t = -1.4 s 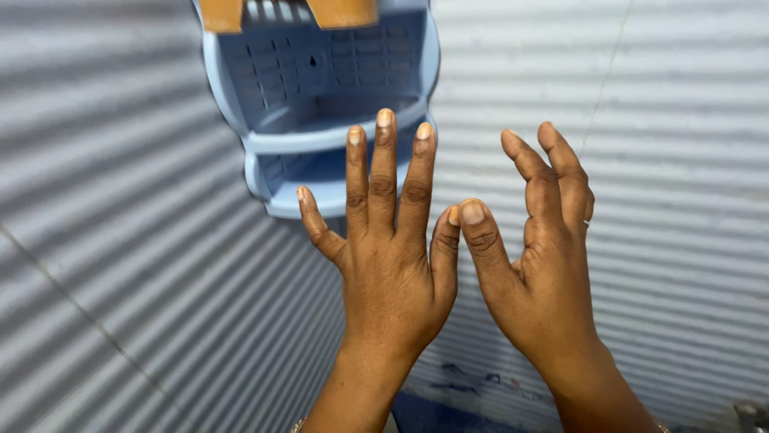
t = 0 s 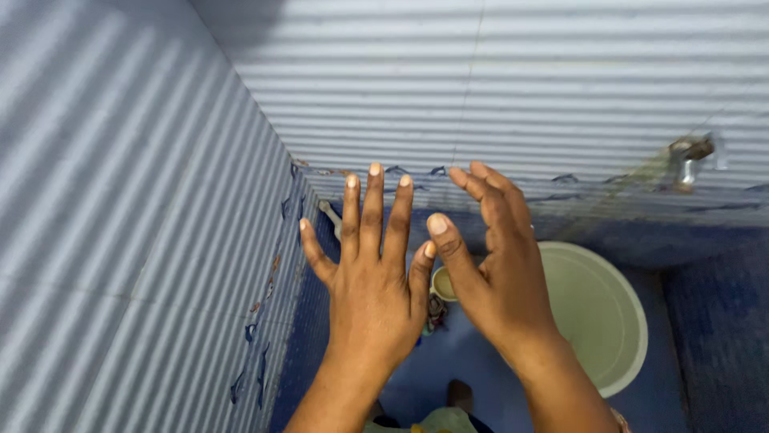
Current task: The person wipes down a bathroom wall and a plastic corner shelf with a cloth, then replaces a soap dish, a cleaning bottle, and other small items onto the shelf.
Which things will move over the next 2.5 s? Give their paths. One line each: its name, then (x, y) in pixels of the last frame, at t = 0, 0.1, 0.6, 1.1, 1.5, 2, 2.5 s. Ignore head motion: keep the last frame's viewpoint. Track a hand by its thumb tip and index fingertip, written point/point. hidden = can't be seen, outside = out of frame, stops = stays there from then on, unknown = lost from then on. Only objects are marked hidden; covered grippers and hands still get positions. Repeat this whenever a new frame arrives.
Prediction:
blue fuzzy scrubber: hidden hidden (397, 287) (397, 287) (397, 287) (419, 319) (408, 323)
mint green scrub brush: hidden hidden hidden (411, 308) (411, 308) (426, 318) (410, 316)
left hand: (429, 245)/(404, 185) (412, 258)/(393, 207) (407, 296)/(392, 269) (414, 311)/(404, 291) (430, 332)/(423, 310) (424, 335)/(427, 316) (411, 338)/(408, 325)
right hand: (436, 225)/(455, 179) (419, 240)/(438, 202) (407, 285)/(412, 272) (417, 304)/(415, 302) (432, 331)/(439, 325) (436, 327)/(456, 318) (426, 330)/(439, 333)

